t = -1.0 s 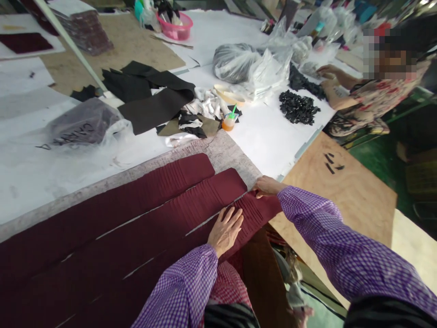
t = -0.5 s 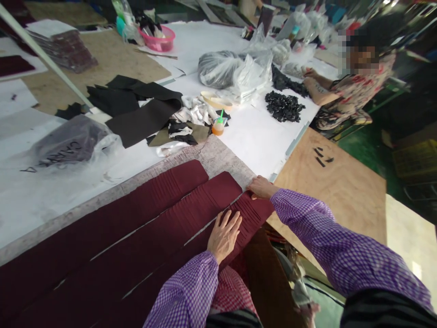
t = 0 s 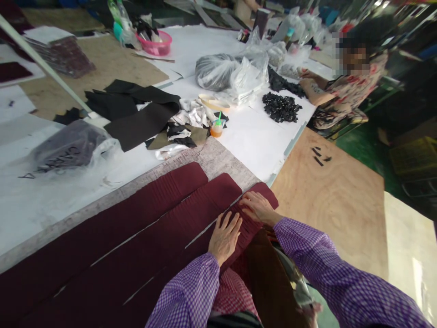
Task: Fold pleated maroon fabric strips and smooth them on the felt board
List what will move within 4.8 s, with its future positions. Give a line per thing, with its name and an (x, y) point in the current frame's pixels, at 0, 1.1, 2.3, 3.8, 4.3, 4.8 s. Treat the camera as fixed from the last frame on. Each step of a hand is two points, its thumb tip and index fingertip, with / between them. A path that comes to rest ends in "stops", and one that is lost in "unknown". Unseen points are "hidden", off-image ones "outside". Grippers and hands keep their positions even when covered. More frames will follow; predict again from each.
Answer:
left hand: (240, 233)/(243, 218) (240, 233)/(243, 218) (241, 233)/(243, 218) (240, 233)/(242, 218) (240, 232)/(243, 218) (223, 220)/(230, 209)
right hand: (244, 210)/(240, 206) (278, 193)/(281, 192) (274, 192)/(275, 192) (233, 189)/(229, 184) stops

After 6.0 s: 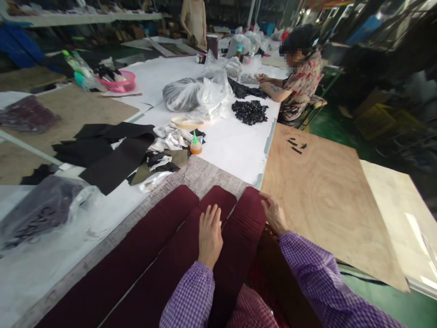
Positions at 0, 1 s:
left hand: (219, 223)/(222, 208) (248, 227)/(249, 214)
right hand: (264, 199)/(259, 193) (257, 179)/(260, 172)

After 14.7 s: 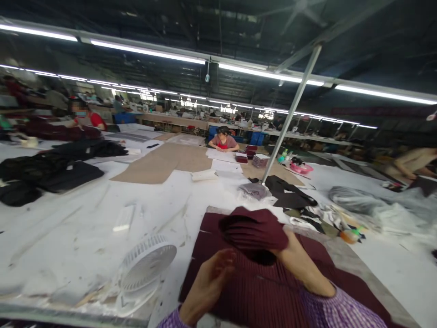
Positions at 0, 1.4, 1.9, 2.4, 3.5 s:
stack of maroon fabric pieces: hidden (233, 281) (236, 297) (239, 309) (227, 269)
left hand: (234, 267)/(236, 256) (218, 236)/(230, 225) (241, 262)/(239, 245) (210, 244)/(217, 215) (218, 255)/(219, 244)

